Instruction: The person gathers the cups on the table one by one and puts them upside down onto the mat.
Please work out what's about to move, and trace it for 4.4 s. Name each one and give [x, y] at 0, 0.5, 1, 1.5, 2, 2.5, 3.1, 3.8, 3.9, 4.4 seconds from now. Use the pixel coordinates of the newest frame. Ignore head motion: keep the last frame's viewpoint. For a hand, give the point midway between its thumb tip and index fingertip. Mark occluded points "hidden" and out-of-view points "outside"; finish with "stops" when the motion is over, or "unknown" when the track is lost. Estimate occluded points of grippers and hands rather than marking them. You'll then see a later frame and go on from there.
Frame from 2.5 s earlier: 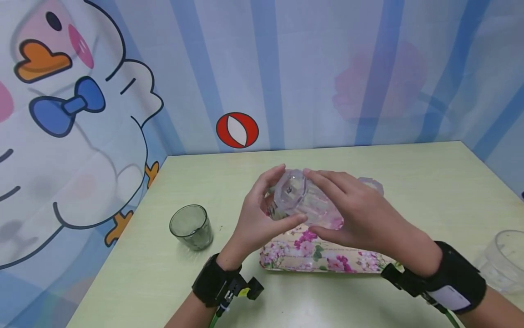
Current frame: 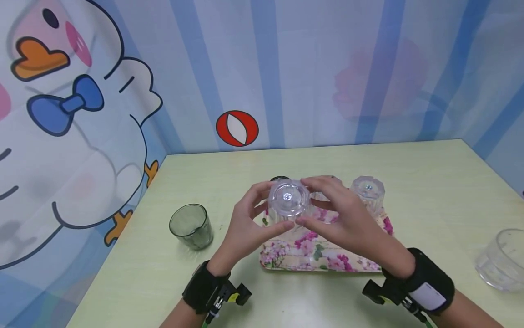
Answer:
clear faceted cup: [289, 206] [288, 221] [285, 232] [284, 234] stops
left hand: [283, 200] [283, 213] [280, 222] [278, 224] [278, 224] [278, 224] [277, 223] [268, 215] [265, 213] [276, 215]
right hand: [295, 199] [291, 211] [287, 221] [285, 224] [285, 224] [284, 224] [284, 223] [297, 219] [304, 217] [344, 215]

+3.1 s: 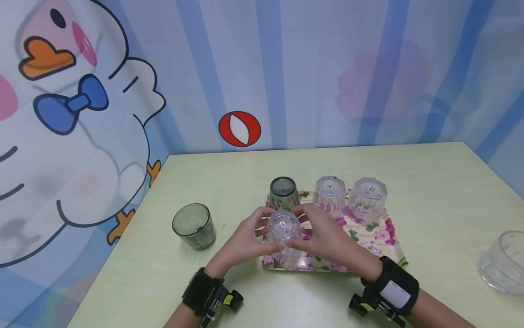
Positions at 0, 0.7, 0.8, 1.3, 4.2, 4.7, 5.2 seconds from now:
clear faceted cup: [504, 261] [504, 261] [504, 261] [504, 261] [504, 261] [504, 261] [518, 263]
left hand: [279, 224] [270, 215] [267, 213] [278, 215] [455, 228] [480, 238] [488, 241]
right hand: [286, 223] [300, 219] [306, 218] [346, 215] [508, 218] unknown

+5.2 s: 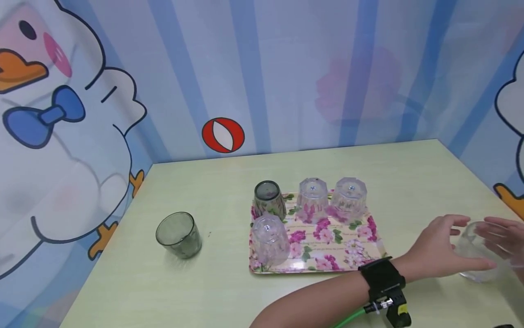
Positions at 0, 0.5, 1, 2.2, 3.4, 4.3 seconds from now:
clear faceted cup: [483, 251] [473, 252] [466, 255] [435, 262] [408, 235] [390, 222]
left hand: [458, 232] [451, 235] [446, 239] [419, 247] [389, 221] [370, 211]
right hand: [473, 216] [460, 217] [457, 220] [426, 225] [409, 200] [400, 200]

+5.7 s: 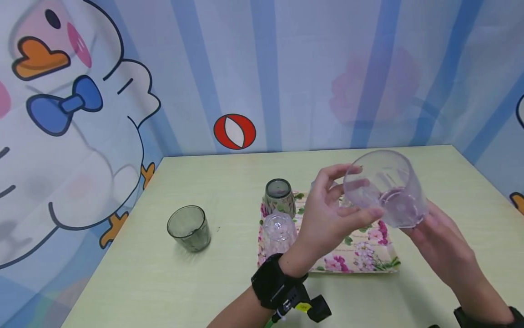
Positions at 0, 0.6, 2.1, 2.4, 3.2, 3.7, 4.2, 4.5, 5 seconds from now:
clear faceted cup: [386, 190] [372, 174] [373, 159] [378, 160] [381, 166] [376, 169] [369, 175] [368, 179] [369, 181]
left hand: [357, 186] [341, 174] [335, 171] [339, 171] [342, 173] [345, 176] [349, 182] [351, 185] [353, 187]

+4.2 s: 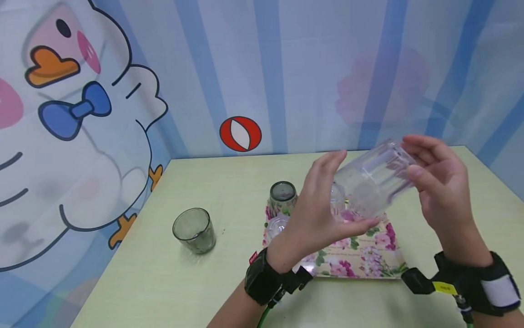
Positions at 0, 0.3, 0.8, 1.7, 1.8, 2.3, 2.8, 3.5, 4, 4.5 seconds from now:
clear faceted cup: [375, 179] [374, 182] [375, 184] [375, 181] [375, 181] [375, 180] [375, 178] [375, 179] [366, 184] [356, 192]
right hand: [394, 155] [390, 158] [387, 159] [389, 156] [390, 155] [389, 156] [385, 159] [386, 160] [373, 169] [359, 179]

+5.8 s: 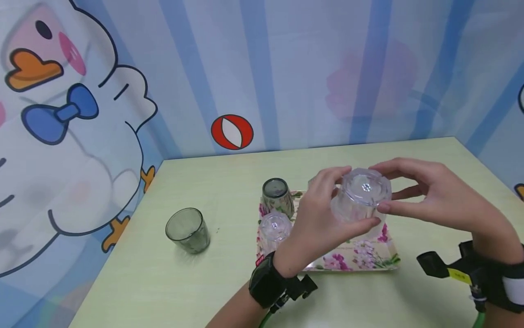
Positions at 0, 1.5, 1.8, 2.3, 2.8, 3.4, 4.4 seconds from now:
clear faceted cup: [361, 200] [370, 225] [372, 229] [374, 232] [376, 233] [376, 233] [371, 236]
left hand: [356, 192] [364, 213] [364, 218] [365, 220] [368, 221] [368, 221] [362, 219]
right hand: [363, 188] [366, 214] [366, 218] [368, 221] [370, 222] [371, 221] [365, 207]

